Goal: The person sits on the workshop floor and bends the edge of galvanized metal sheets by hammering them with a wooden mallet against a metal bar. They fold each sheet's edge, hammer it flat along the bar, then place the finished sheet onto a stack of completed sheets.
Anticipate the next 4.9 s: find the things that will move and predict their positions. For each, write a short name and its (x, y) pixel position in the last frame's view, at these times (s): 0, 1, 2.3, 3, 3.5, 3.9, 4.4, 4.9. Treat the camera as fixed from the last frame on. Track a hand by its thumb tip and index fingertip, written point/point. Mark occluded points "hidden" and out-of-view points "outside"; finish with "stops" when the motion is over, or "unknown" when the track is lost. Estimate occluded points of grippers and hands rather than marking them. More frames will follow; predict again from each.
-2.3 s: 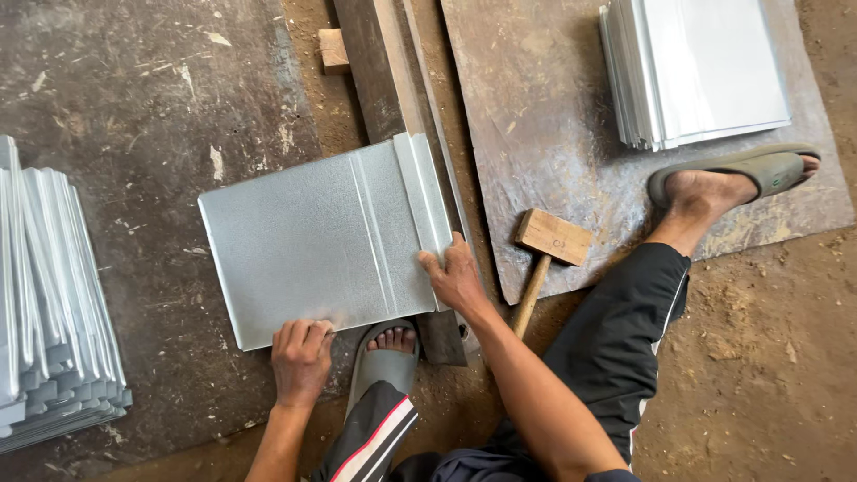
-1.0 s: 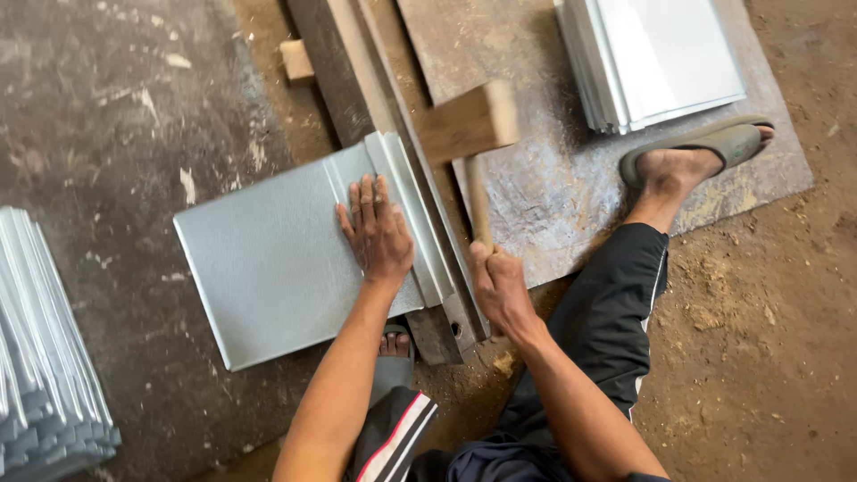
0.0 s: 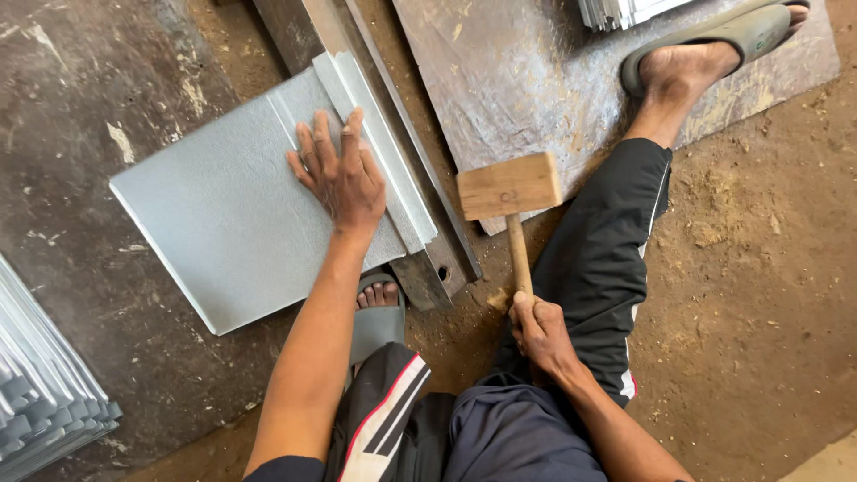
wooden mallet: (512, 202) (486, 204) (463, 218) (464, 216) (485, 157) (443, 140) (442, 136) (436, 135)
left hand: (365, 143)/(357, 106) (369, 112)/(382, 119) (372, 125)/(370, 102) (382, 152)/(364, 117) (404, 200)/(381, 147) (392, 199)/(373, 151) (407, 203)/(390, 149) (397, 203)/(380, 154)
right hand: (518, 299)/(518, 328) (511, 314)/(508, 323) (489, 305)/(501, 329) (487, 299)/(494, 327) (462, 261)/(475, 284) (425, 238)/(426, 244) stops

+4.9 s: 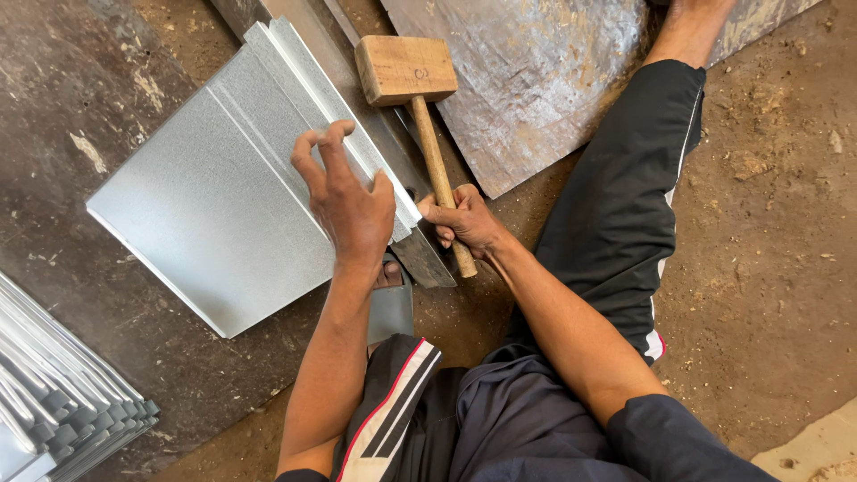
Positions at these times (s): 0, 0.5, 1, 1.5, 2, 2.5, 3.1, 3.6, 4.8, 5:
wooden mallet: (415, 91) (413, 92) (413, 92) (420, 88) (418, 74) (481, 196) (546, 274) (582, 201) (484, 152) (451, 137)
galvanized metal sheet: (254, 181) (251, 186) (259, 179) (251, 182) (288, 170) (292, 160) (290, 166) (285, 167) (288, 167) (293, 172)
galvanized metal sheet: hidden hidden (93, 319) (119, 297) (137, 281) stops
left hand: (382, 175)/(350, 125) (391, 181)/(360, 121) (153, 323)/(48, 285) unknown
right hand: (420, 209)/(425, 214) (419, 211)/(420, 216) (414, 211)/(416, 218) (415, 208)/(420, 215) (422, 212)/(431, 215) (511, 284)/(512, 285) (528, 316)/(523, 331) (515, 305)/(514, 321) (516, 243)/(521, 273) (492, 219)/(503, 249)

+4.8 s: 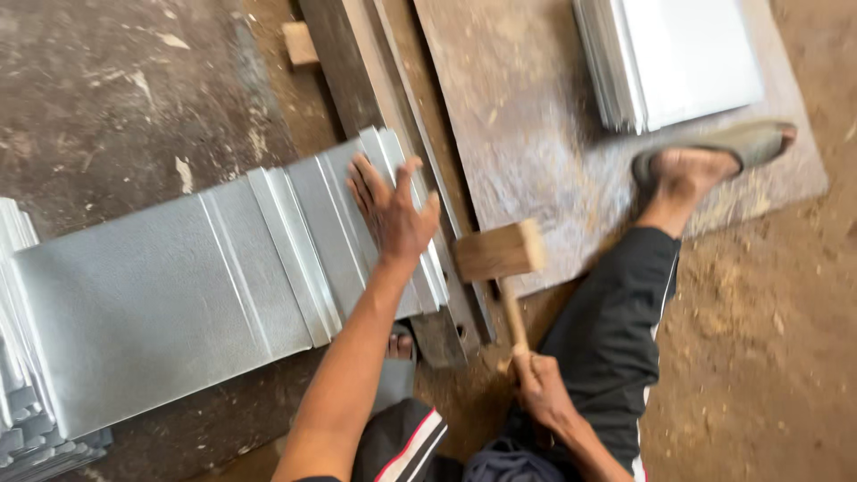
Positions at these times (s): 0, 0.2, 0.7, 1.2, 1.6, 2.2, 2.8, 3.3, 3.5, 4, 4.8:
wooden mallet: (502, 265) (476, 246) (616, 88) (472, 130) (535, 103) (456, 210) (542, 262) (525, 288) (564, 247) (532, 184) (506, 125)
left hand: (425, 197)/(416, 162) (424, 211)/(426, 195) (420, 207)/(426, 211) (423, 206)/(426, 207) (424, 205)/(427, 202) (393, 208)/(379, 175) stops
right hand: (517, 349)/(517, 380) (499, 323)/(502, 353) (505, 243)/(489, 261) (491, 245)/(486, 275) (488, 228)/(481, 256) (499, 307)/(499, 332) (523, 362)/(513, 390) (520, 380)/(512, 408) (527, 346)/(513, 369) (508, 287)/(495, 315) (491, 222)/(481, 256)

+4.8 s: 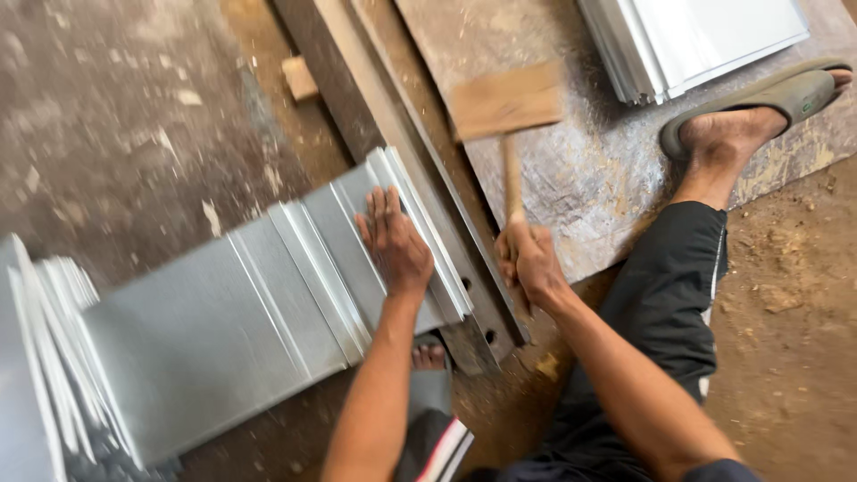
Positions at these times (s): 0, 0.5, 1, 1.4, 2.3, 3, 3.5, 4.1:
wooden mallet: (506, 120) (486, 172) (549, 225) (551, 256) (557, 248) stops
galvanized metal sheet: (375, 254) (372, 252) (369, 247) (370, 243) (368, 257) (399, 265) (508, 118) outside
galvanized metal sheet: (224, 332) (224, 332) (224, 332) (224, 332) (219, 337) (253, 322) (246, 334) (246, 334)
left hand: (403, 220)/(389, 188) (400, 220)/(387, 189) (400, 219)/(387, 188) (400, 219)/(388, 187) (356, 301)/(309, 276) (315, 306)/(304, 281) (329, 364)/(297, 324) outside
right hand: (506, 221)/(502, 256) (505, 264)/(505, 299) (544, 327)/(538, 357) (561, 361)/(551, 386) (434, 290)/(451, 261) (474, 290)/(477, 275) (577, 284)/(591, 247) (519, 314)/(508, 288)

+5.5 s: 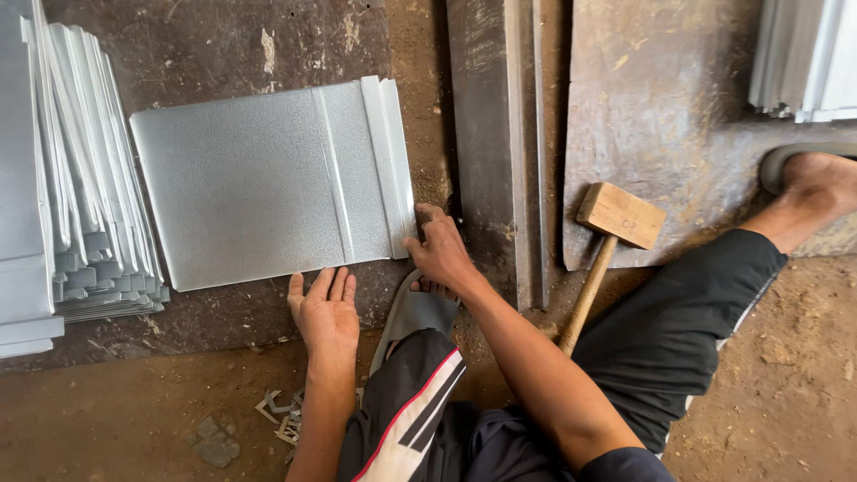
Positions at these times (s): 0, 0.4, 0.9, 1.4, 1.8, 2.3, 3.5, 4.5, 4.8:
wooden mallet: (615, 230) (615, 230) (615, 230) (615, 230) (616, 223) (575, 98) (567, 100) (603, 56) (726, 54)
galvanized metal sheet: (274, 183) (295, 171) (365, 146) (368, 153) (373, 162) stops
left hand: (326, 274)/(301, 271) (329, 255)/(331, 253) (416, 267)/(430, 274) (519, 155)/(519, 110) (515, 158)/(521, 156) (520, 165)/(522, 164) (520, 167)/(520, 164) (517, 165)/(519, 160) (514, 166)/(516, 167)
right hand: (402, 238)/(417, 222) (431, 215)/(434, 199) (506, 226)/(508, 203) (577, 280)/(600, 267) (580, 290)/(568, 317) (564, 222)/(559, 247) (564, 237)/(564, 261) (584, 190)/(571, 230) (604, 211)/(581, 242)

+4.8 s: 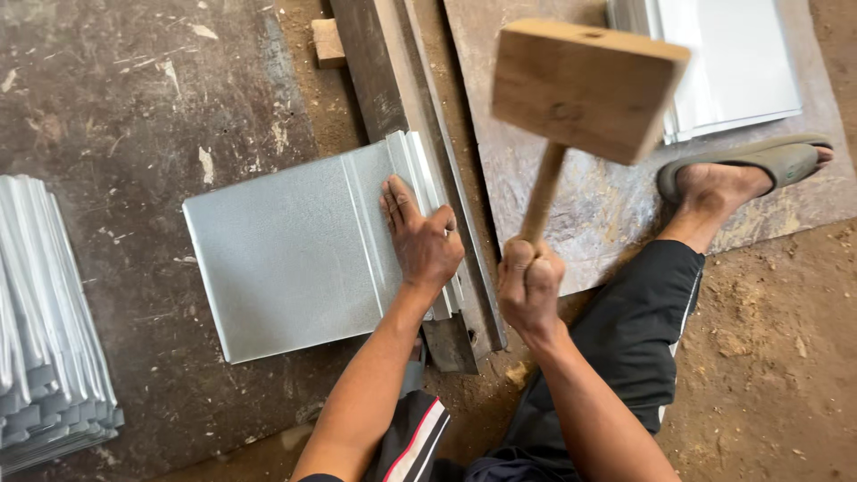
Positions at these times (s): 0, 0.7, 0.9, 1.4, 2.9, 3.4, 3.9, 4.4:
wooden mallet: (580, 110) (486, 248) (487, 250) (484, 237) (573, 275) (560, 302) (642, 258) (498, 215)
left hand: (443, 225)/(446, 225) (458, 297)/(421, 217) (452, 312)/(421, 215) (449, 306)/(418, 208) (437, 305)/(416, 213) (439, 308)/(416, 214) (426, 244)/(397, 173) (422, 246)/(396, 172)
right hand: (520, 250)/(510, 281) (499, 333)/(508, 359) (504, 339)/(515, 365) (502, 322)/(512, 345) (538, 378)/(523, 401) (537, 402)/(527, 430) (567, 362)/(545, 384) (512, 312)/(509, 343)

